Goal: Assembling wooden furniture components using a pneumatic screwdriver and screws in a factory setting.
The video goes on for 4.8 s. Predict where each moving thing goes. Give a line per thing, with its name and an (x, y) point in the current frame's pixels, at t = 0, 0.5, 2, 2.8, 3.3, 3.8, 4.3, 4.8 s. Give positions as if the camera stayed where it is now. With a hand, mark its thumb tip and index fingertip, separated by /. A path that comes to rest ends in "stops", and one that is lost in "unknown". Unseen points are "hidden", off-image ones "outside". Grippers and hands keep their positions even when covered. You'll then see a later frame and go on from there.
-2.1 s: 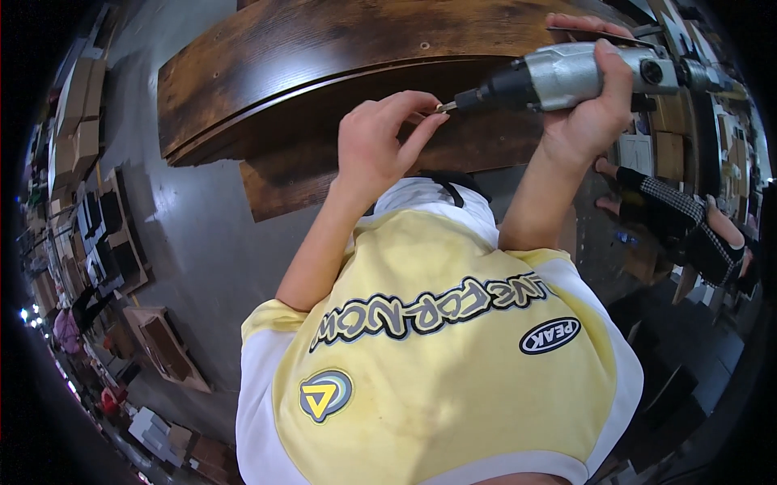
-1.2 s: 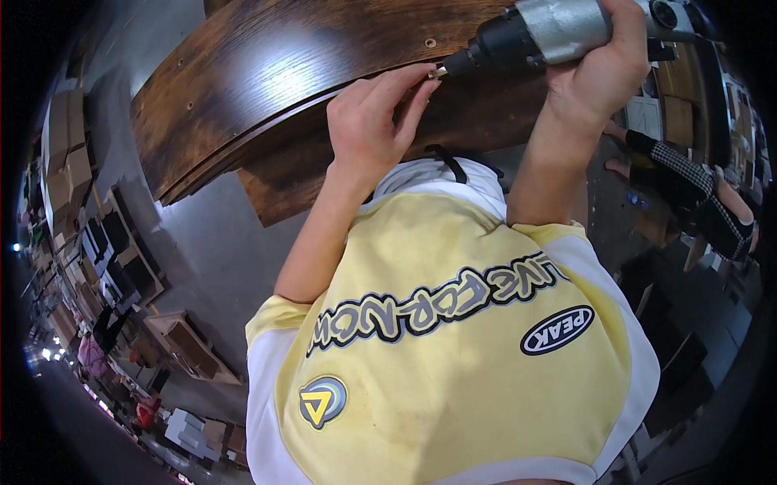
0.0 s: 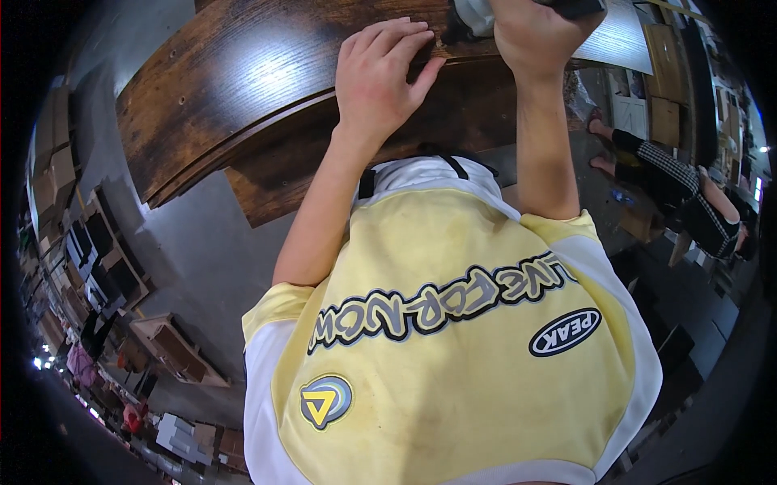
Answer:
silver pneumatic screwdriver: (483, 12) (488, 12) (594, 205) (580, 213) (582, 200) (580, 202) (597, 193) (634, 180)
left hand: (435, 56)/(429, 34) (443, 55)/(436, 34) (517, 158)/(511, 153) (544, 98)/(547, 74) (556, 78)/(542, 67) (560, 65)/(561, 72) (565, 92)/(563, 100) (594, 106)/(591, 113)
right hand: outside outside (605, 194)/(603, 190) (578, 204)/(577, 204) (580, 191)/(579, 190) (578, 192)/(578, 191) (595, 185)/(595, 182) (633, 184)/(624, 168)

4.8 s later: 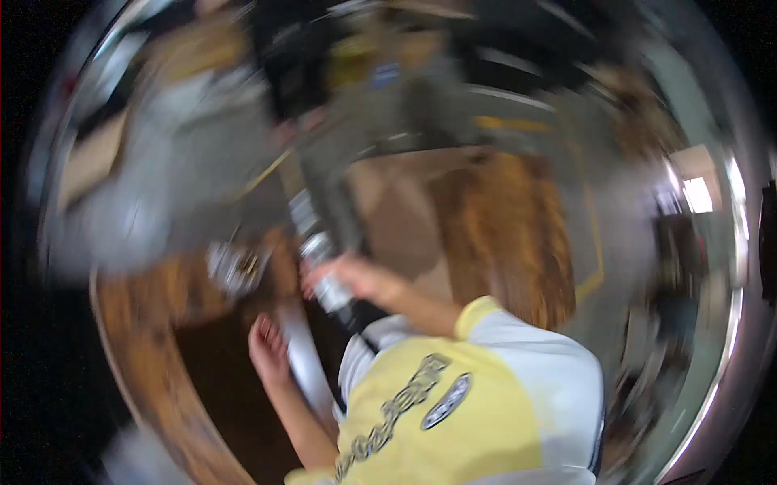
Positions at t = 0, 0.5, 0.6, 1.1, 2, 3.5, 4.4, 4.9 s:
silver pneumatic screwdriver: (321, 261) (342, 322) (344, 328) (371, 406) (360, 466) outside outside outside
brass insert screw: hidden hidden hidden hidden (366, 433) (213, 444) outside outside
left hand: (256, 326)/(264, 331) (284, 333)/(295, 344) (287, 345)/(298, 358) (322, 420)/(333, 430) outside/(383, 474) (224, 463)/(219, 461) outside outside
right hand: (324, 282)/(309, 283) (326, 322)/(319, 315) (331, 327)/(322, 320) (373, 402)/(331, 390) (353, 474)/(319, 475) outside outside outside

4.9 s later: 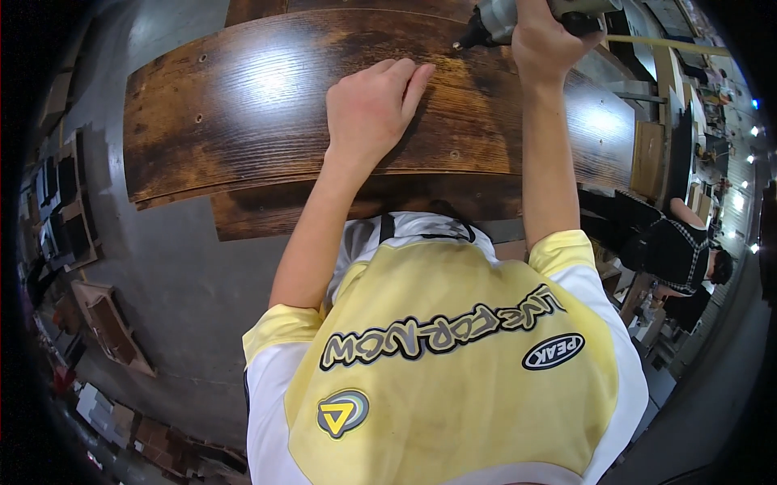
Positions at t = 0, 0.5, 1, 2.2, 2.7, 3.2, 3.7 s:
silver pneumatic screwdriver: (510, 12) (500, 15) (517, 10) (575, 236) (564, 266) (528, 279) (325, 245)
brass insert screw: hidden hidden hidden hidden hidden (412, 269) (301, 197)
left hand: (429, 71)/(409, 78) (428, 69)/(409, 79) (409, 46)/(388, 77) (417, 267)/(411, 288) (454, 309)/(450, 310) (425, 314)/(416, 304) (268, 242)/(266, 227)
right hand: outside outside outside (623, 227)/(624, 192) (605, 260)/(607, 224) (566, 268)/(564, 237) (330, 226)/(340, 166)

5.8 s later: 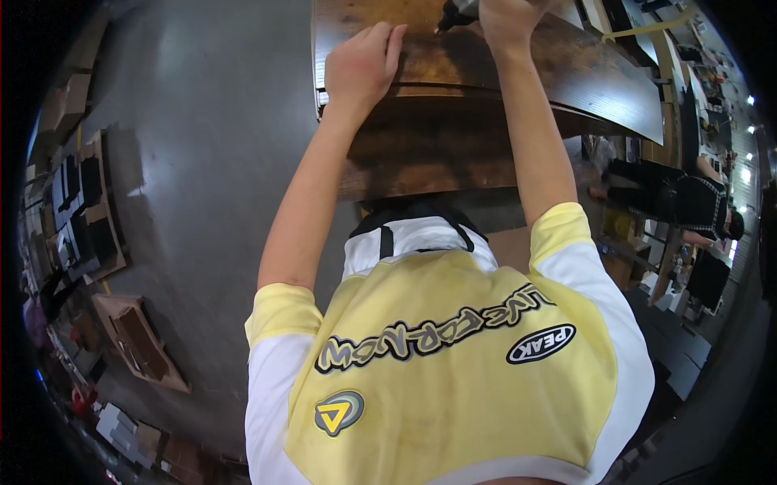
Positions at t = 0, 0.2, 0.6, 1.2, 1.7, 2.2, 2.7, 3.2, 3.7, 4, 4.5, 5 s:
silver pneumatic screwdriver: (467, 7) outside (556, 5) (593, 55) (574, 49) (555, 33) (563, 12) outside outside outside outside outside
handful of brass insert screws: hidden hidden hidden (434, 120) (438, 108) (434, 97) hidden hidden hidden hidden hidden hidden
brass insert screw: hidden hidden hidden hidden hidden hidden (452, 52) (441, 39) (437, 2) stops
left hand: (404, 28)/(389, 40) (368, 19)/(369, 54) (353, 35)/(358, 56) (438, 87)/(464, 121) (436, 73)/(457, 112) (426, 60)/(441, 97) (455, 49)/(456, 68) (446, 38)/(438, 31) (409, 28)/(396, 38) (406, 17)/(390, 39) (413, 20)/(393, 41) (416, 22)/(398, 42)
right hand: outside outside outside (627, 28)/(621, 12) (613, 29)/(605, 10) (586, 11)/outside outside outside outside outside outside outside

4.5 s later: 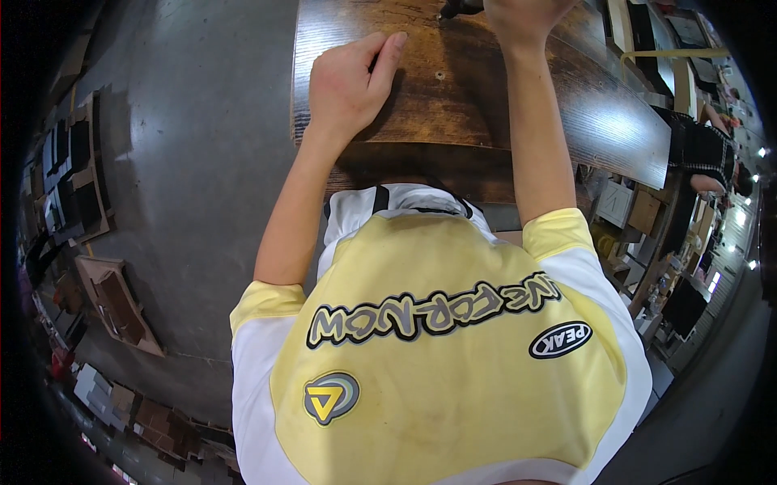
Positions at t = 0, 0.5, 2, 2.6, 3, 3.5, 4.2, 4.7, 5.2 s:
silver pneumatic screwdriver: (467, 5) outside (623, 196) (631, 219) (593, 289) (560, 234) (577, 240) (572, 220) (569, 218)
long brown wooden board: (578, 97) (578, 97) (557, 100) (543, 156) (501, 236) (461, 190) (453, 162) stops
handful of brass insert screws: hidden hidden hidden hidden hidden hidden (457, 226) (466, 218) (460, 199)
left hand: (405, 39)/(381, 57) (409, 40)/(386, 59) (489, 127)/(476, 164) (459, 198)/(458, 221) (431, 260)/(426, 280) (414, 195)/(412, 207) (461, 211)/(460, 218) (473, 206)/(477, 210) (472, 184)/(478, 192)
right hand: outside outside (622, 188)/(628, 174) (634, 211)/(637, 192) (595, 276)/(596, 260) (563, 220)/(561, 209) (587, 228)/(584, 217) (583, 211)/(581, 201) (583, 210)/(582, 200)

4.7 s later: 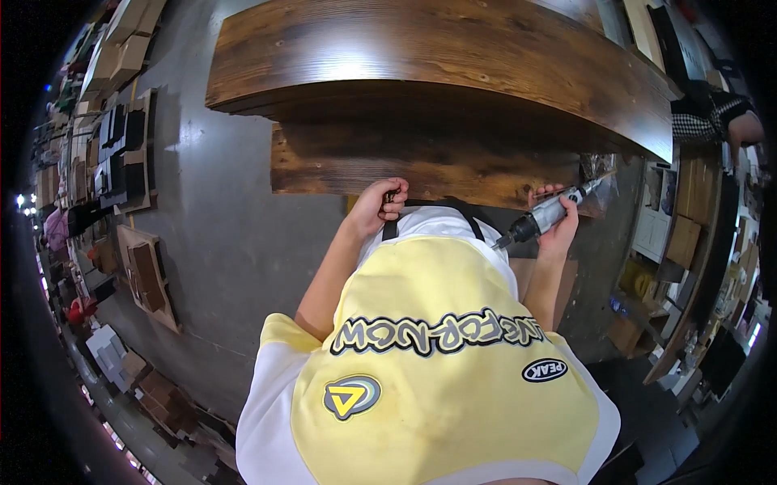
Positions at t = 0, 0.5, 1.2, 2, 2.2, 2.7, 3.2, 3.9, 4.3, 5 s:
silver pneumatic screwdriver: (548, 213) (536, 206) (548, 127) (417, 127) (394, 127) (333, 101) (258, 28) (252, 20) (245, 28) outside
handful of brass insert screws: (388, 198) (361, 167) (368, 181) (319, 189) (305, 199) hidden hidden hidden hidden hidden
brass insert screw: hidden hidden (409, 169) (378, 186) (370, 195) (354, 171) (329, 53) (276, 45) (274, 46) (281, 44)
left hand: (397, 185)/(401, 189) (375, 151)/(381, 160) (380, 165)/(403, 178) (334, 196)/(348, 199) (319, 206)/(328, 204) (294, 185)/(299, 176) (297, 64)/(297, 57) (270, 48)/(277, 54) (258, 53)/(271, 60) (245, 43)/(271, 42)
right hand: (562, 200)/(558, 187) (553, 193)/(552, 180) (601, 110)/(604, 69) (452, 88)/(454, 38) (425, 89)/(425, 36) (335, 51)/(341, 11) outside outside outside outside

